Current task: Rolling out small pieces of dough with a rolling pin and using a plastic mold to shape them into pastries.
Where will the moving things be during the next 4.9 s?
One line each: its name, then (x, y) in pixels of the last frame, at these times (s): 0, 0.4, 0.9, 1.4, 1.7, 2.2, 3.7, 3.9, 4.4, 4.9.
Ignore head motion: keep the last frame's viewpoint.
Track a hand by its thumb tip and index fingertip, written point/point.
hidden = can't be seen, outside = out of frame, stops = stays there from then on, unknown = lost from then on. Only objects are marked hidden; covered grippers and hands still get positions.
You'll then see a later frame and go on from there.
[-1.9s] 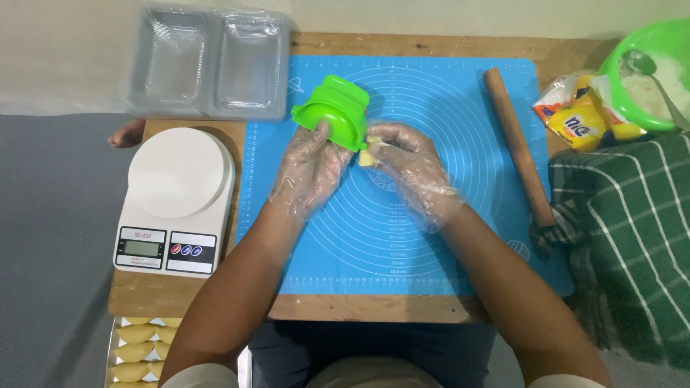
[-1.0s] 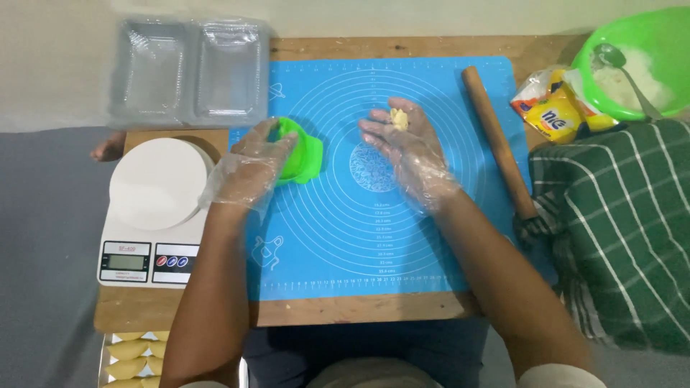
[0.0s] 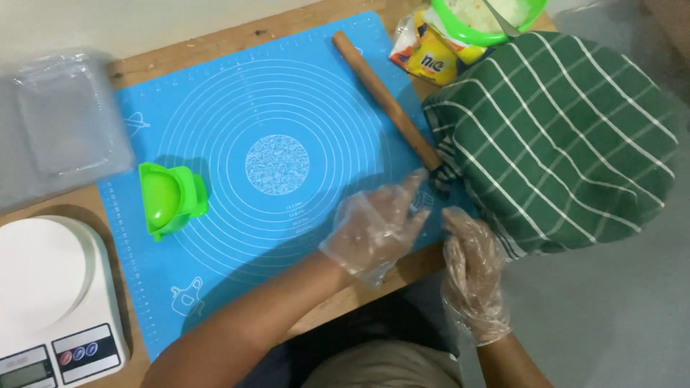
green plastic pastry mold: (171, 198) (171, 198) (171, 198) (171, 198) (171, 198) (171, 198) (173, 190) (174, 190) (165, 185) (157, 179)
green checked cloth: (552, 140) (561, 142) (574, 142) (590, 143) (586, 141) (551, 152) (480, 164) stops
left hand: (422, 212)/(413, 180) (442, 185)/(441, 181) (454, 147)/(465, 136) (489, 144)/(497, 126) (492, 150)/(499, 137) (444, 210)/(459, 185) (190, 192)/(141, 163) (188, 192)/(132, 163) (164, 197)/(117, 162) (96, 192)/(70, 176)
right hand: (448, 239)/(447, 213) (458, 236)/(453, 223) (456, 215)/(457, 195) (472, 197)/(496, 175) (461, 180)/(504, 149) (442, 278)/(444, 271) (182, 188)/(170, 174) (189, 188)/(179, 176) (189, 187)/(184, 173) (194, 178)/(187, 164)

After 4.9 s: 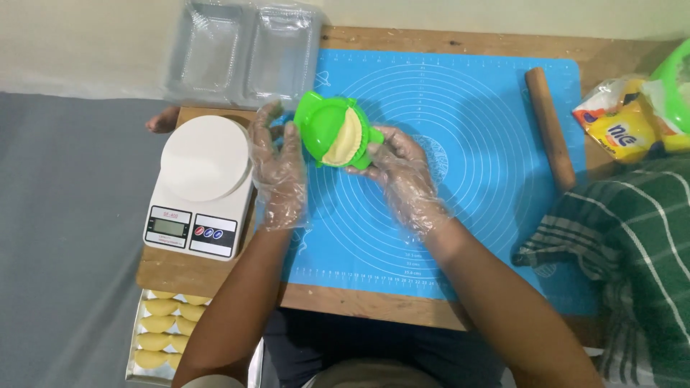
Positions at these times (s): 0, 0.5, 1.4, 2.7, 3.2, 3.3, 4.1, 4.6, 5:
green plastic pastry mold: (335, 130) (335, 121) (349, 125) (341, 130) (321, 147) (319, 150) (325, 139) (334, 137) (354, 133)
yellow crescent pastry: (346, 140) (339, 147) (273, 118) outside (203, 384) (204, 383) (208, 375) stops
left hand: (291, 120)/(280, 101) (339, 147)/(333, 122) (260, 114)/(276, 94) (209, 363)/(201, 369) (206, 365)/(205, 375) (202, 364)/(203, 375) (212, 369)/(209, 372) (177, 356)/(172, 357) (203, 247)/(160, 230)
right hand: (367, 143)/(363, 129) (364, 142)/(364, 125) (378, 139)/(381, 127) (367, 140)/(366, 128) (351, 154)/(352, 148) (347, 152)/(349, 148) (358, 148)/(362, 130) (369, 140)/(370, 130) (396, 122)/(391, 110)

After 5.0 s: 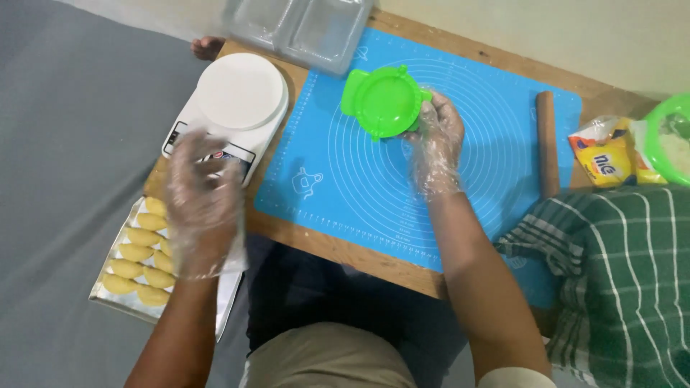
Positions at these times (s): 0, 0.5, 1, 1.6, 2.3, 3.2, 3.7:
green plastic pastry mold: (385, 102) (390, 70) (398, 77) (378, 65) (394, 79) (324, 74) (327, 118)
left hand: (236, 157)/(205, 130) (385, 74)/(378, 66) (405, 99)/(396, 87) (380, 83)/(372, 73) (402, 98)/(392, 89) (314, 56)/(297, 36) (317, 89)/(310, 67)
right hand: (425, 101)/(422, 90) (429, 98)/(440, 92) (392, 113)/(399, 110) (404, 106)/(411, 105) (389, 116)/(389, 115) (437, 97)/(436, 97) (437, 95)/(443, 90)

